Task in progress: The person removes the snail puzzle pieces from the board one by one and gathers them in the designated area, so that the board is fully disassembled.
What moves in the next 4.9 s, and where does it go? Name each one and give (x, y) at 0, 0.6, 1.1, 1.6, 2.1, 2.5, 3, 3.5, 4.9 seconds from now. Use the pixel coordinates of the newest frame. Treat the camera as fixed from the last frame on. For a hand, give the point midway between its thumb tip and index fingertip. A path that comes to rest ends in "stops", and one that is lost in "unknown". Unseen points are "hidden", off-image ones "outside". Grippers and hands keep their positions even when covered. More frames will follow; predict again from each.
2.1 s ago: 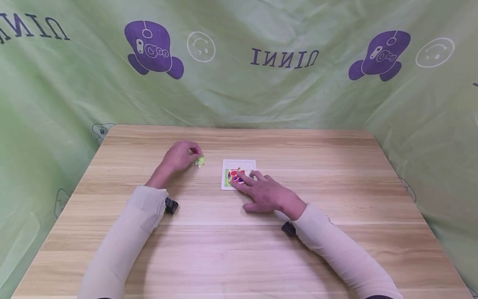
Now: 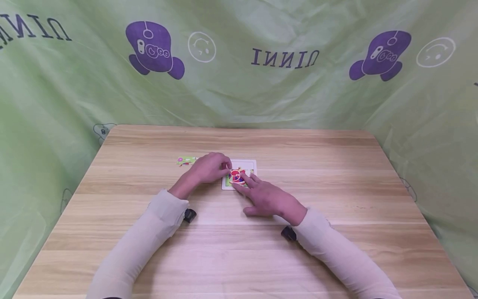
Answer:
left hand: (230, 172) (231, 175) (229, 173) (227, 173) (229, 174) (228, 173) (228, 172) (228, 171) (222, 165)

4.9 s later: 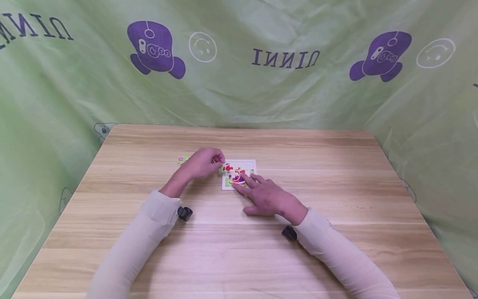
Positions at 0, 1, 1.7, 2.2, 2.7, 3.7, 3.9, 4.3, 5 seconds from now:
green and red puzzle piece: (226, 169) (199, 171) (183, 170) (182, 167) (182, 167) hidden hidden (182, 168) (182, 168)
left hand: (222, 165) (194, 166) (177, 165) (177, 163) (176, 163) (193, 166) (201, 168) (218, 174) (232, 173)

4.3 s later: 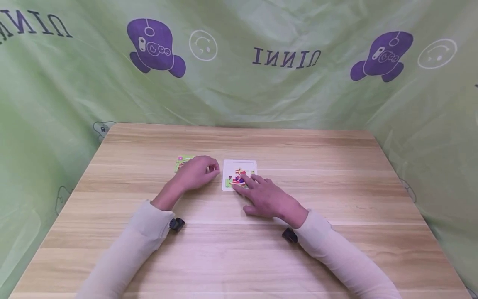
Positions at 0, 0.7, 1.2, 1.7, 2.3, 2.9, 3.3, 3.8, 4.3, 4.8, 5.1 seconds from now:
left hand: (218, 173) (232, 173) (232, 174) (235, 173) (237, 174) (238, 174) (239, 173) stops

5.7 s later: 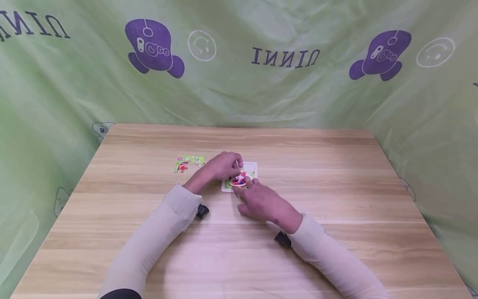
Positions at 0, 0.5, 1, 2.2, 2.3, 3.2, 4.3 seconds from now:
red and purple puzzle piece: (240, 176) (241, 175) (238, 172) (219, 173) (215, 174) (195, 170) (190, 169)
left hand: (239, 170) (240, 170) (238, 166) (217, 168) (213, 169) (192, 165) (187, 164)

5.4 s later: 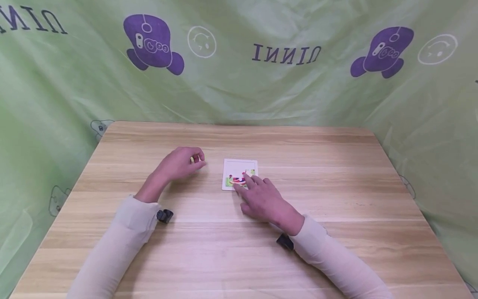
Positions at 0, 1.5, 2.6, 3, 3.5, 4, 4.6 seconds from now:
left hand: (203, 163) (236, 167) (246, 173) (244, 171) stops
right hand: (238, 194) (230, 204) stops

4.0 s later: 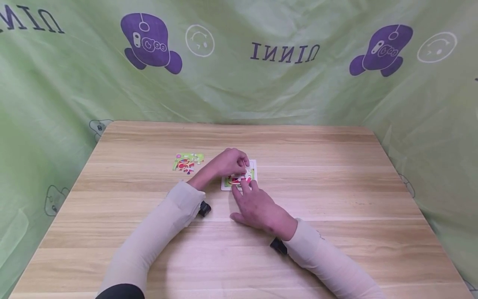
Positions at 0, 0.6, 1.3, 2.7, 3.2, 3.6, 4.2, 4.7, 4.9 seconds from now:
green and white puzzle piece: (250, 173) (250, 171) (240, 168) (210, 168) (203, 167) (201, 167) (199, 167) (200, 169) hidden
left hand: (246, 170) (246, 169) (236, 165) (205, 165) (198, 164) (196, 164) (195, 164) (200, 165) (203, 167)

